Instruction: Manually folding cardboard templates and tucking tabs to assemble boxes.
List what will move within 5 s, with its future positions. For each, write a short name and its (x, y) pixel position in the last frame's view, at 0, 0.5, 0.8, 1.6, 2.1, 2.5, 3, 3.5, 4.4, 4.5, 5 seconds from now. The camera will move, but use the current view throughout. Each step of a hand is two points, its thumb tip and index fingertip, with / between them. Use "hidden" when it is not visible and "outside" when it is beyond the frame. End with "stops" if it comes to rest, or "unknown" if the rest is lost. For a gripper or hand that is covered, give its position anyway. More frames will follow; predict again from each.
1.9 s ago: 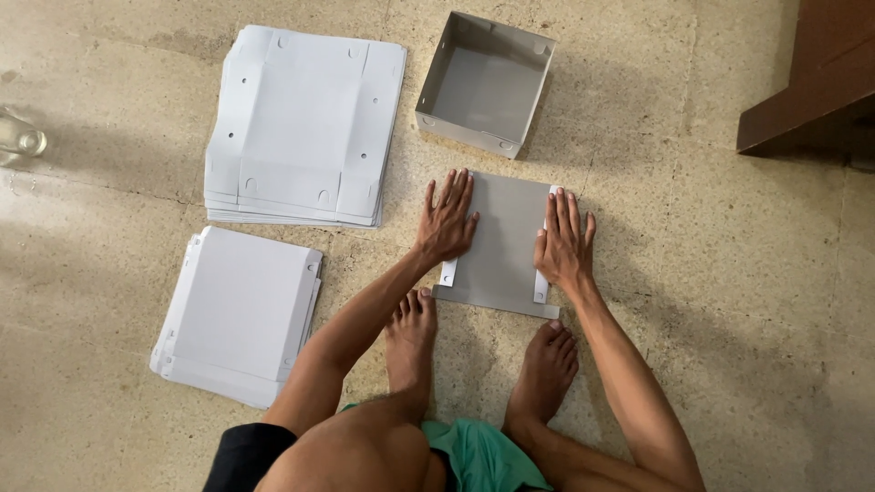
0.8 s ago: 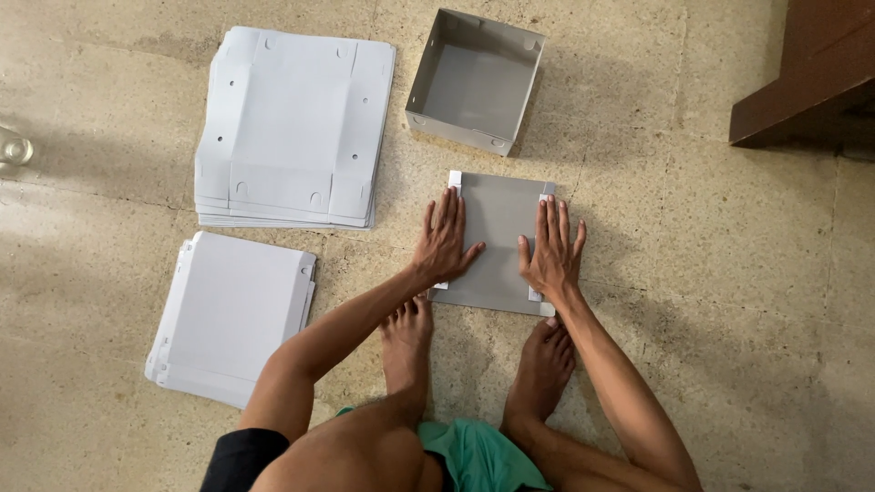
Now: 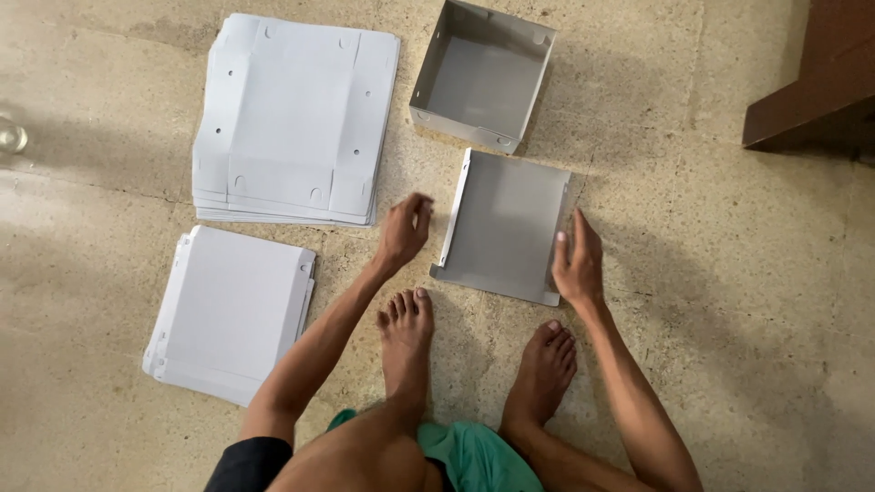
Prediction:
shallow grey cardboard box lid: (505, 227) (507, 225) (503, 225) (507, 227) (514, 220) (519, 208) (521, 204) (512, 231) (510, 239) stops
left hand: (428, 206)/(435, 204) (443, 286)/(450, 267) (458, 284)/(446, 272) (454, 283)/(448, 279) (452, 272)/(445, 273) (458, 258)/(453, 255) (461, 246)/(456, 240) (450, 275)/(443, 277) (461, 194)/(467, 166) stops
right hand: (560, 233)/(572, 210) (544, 302)/(550, 285) (530, 307)/(537, 286) (537, 306)/(546, 289) (556, 282)/(561, 285) (560, 269)/(568, 274) (560, 259)/(570, 262) (555, 290)/(561, 298) (572, 203)/(581, 187) (570, 205)/(580, 190) (562, 216)/(574, 189)

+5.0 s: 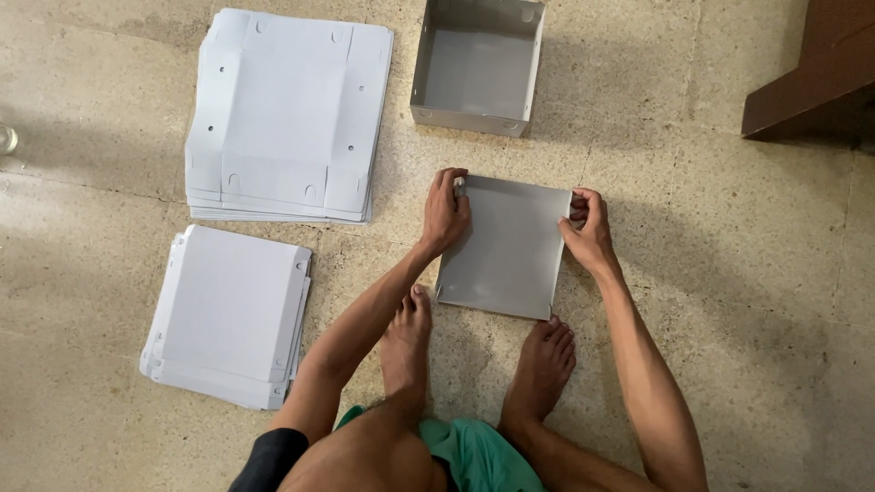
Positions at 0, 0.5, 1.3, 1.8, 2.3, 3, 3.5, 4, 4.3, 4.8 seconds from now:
left hand: (459, 201)/(466, 172) (460, 198)/(466, 172) (459, 188)/(468, 184) (531, 213)/(541, 203) (560, 204)/(559, 206) (555, 205)/(558, 198) stops
right hand: (562, 219)/(574, 192) (570, 217)/(571, 202) (567, 213)/(568, 201) (561, 211)/(563, 202) stops

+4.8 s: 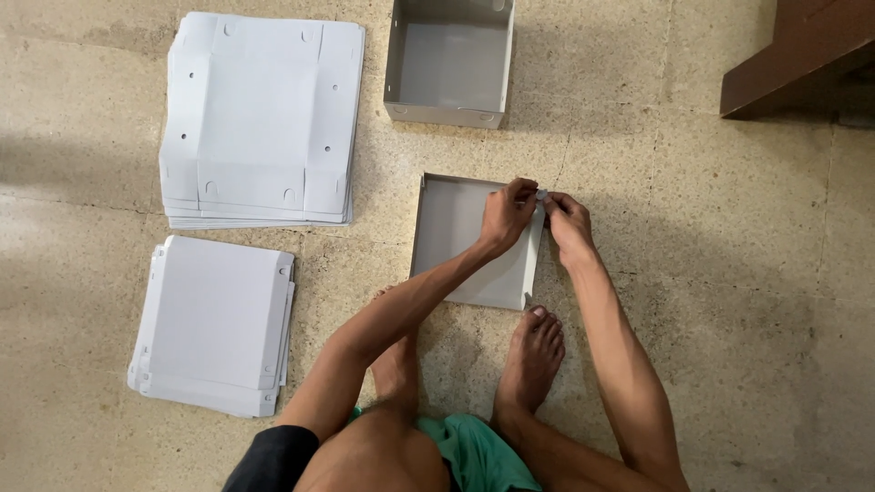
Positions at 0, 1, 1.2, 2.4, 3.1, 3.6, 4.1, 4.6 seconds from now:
shallow grey cardboard box lid: (474, 242) (474, 242) (473, 242) (483, 228) (465, 208) (463, 204) (459, 203) (456, 202)
left hand: (533, 199)/(537, 188) (540, 201)/(540, 196) (538, 203)/(539, 195) (501, 307)/(496, 304) (471, 282)/(476, 272) (496, 284)/(496, 273) (495, 282)/(490, 282) (491, 276)/(490, 272)
right hand: (547, 198)/(539, 198) (542, 200)/(539, 199) (542, 199)/(537, 197) (549, 218)/(558, 201) (514, 263)/(515, 270) (507, 269)/(512, 278) (505, 274)/(507, 278) (503, 271)/(502, 274)

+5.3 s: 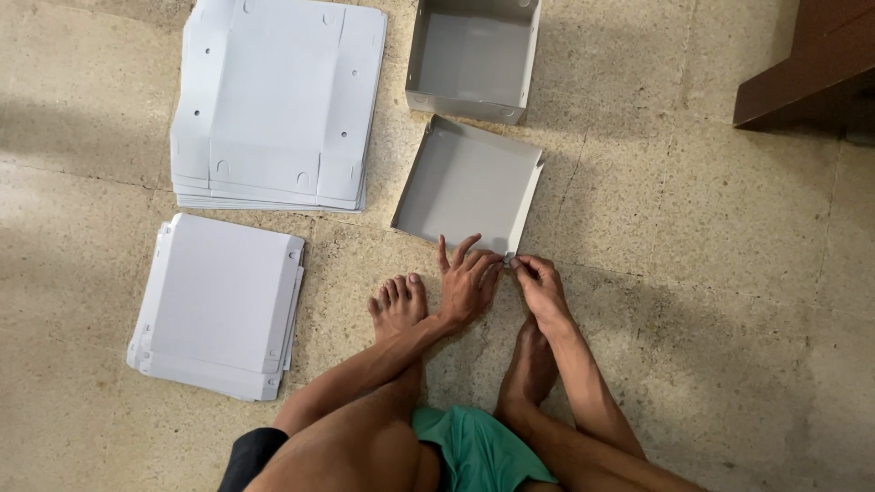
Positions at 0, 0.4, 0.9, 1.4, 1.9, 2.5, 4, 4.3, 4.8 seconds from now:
shallow grey cardboard box lid: (469, 189) (468, 188) (466, 188) (466, 189) (467, 190) (470, 192) (472, 194) (480, 211) (484, 217)
left hand: (499, 263)/(500, 261) (499, 267)/(501, 261) (495, 267)/(500, 261) (497, 266)/(500, 262) (498, 268)/(502, 263) (501, 272)/(507, 263) (495, 251)/(499, 245) (425, 224)/(411, 224) (420, 264)/(410, 273)
right hand: (514, 263)/(511, 264) (510, 257)/(507, 261) (505, 259)/(507, 260) (503, 262)/(505, 262) (506, 260)/(507, 262) (514, 273)/(511, 268) (496, 267)/(512, 276) (518, 274)/(532, 282) (520, 282)/(532, 298)

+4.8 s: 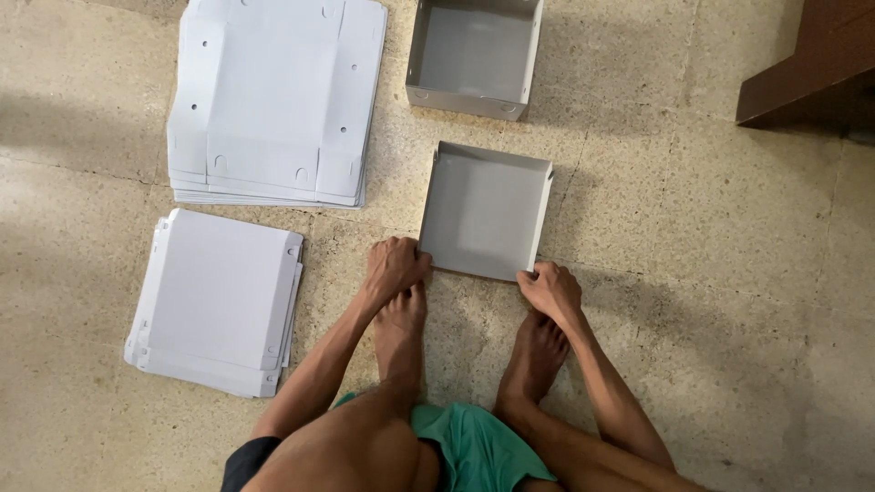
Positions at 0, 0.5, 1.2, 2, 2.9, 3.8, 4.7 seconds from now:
shallow grey cardboard box lid: (485, 212) (487, 214) (491, 208) (500, 226) (493, 234) stops
left hand: (420, 259)/(411, 268) (423, 261)/(411, 268) (459, 168)/(447, 127) (454, 169)/(457, 155) (558, 194)/(570, 184) (554, 188)/(562, 179) (557, 192)/(557, 181)
right hand: (521, 277)/(533, 293) (524, 279)/(535, 295) (528, 277)/(538, 295) (563, 218)/(569, 219) (557, 198)/(560, 190) (566, 192)/(561, 194) (563, 191)/(558, 194)

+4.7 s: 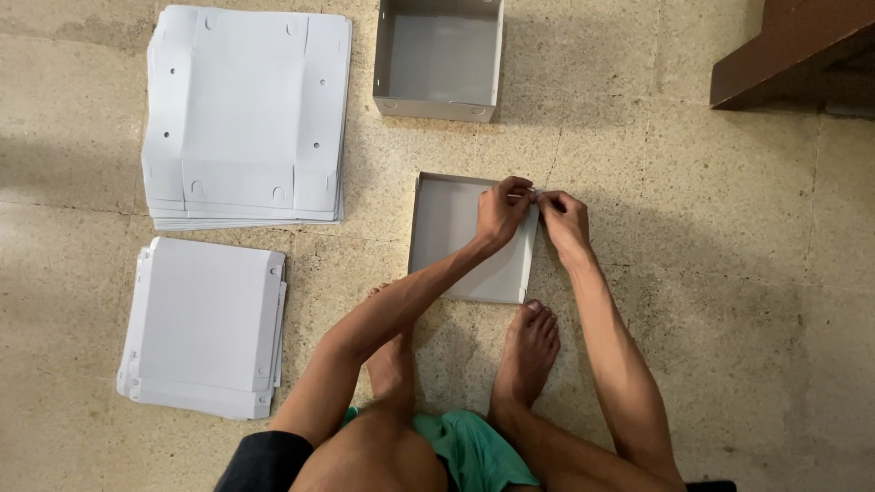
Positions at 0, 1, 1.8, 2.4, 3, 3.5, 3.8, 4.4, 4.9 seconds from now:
shallow grey cardboard box lid: (472, 239) (471, 239) (465, 213) (456, 196) (451, 212) (447, 209) (441, 207) (433, 199) (435, 200)
left hand: (531, 197)/(531, 186) (519, 210)/(519, 194) (523, 216)/(515, 207) (471, 258)/(468, 257) (466, 283)/(465, 272) (488, 275)/(485, 276) (480, 273)/(479, 274) (475, 268)/(476, 261) (474, 270)/(477, 266)
right hand: (537, 197)/(533, 199) (532, 198)/(535, 206) (542, 228)/(545, 226) (520, 261)/(522, 257) (497, 266)/(503, 269) (497, 262)/(498, 273) (493, 264)/(493, 274) (488, 262)/(484, 269) (489, 262)/(486, 267)

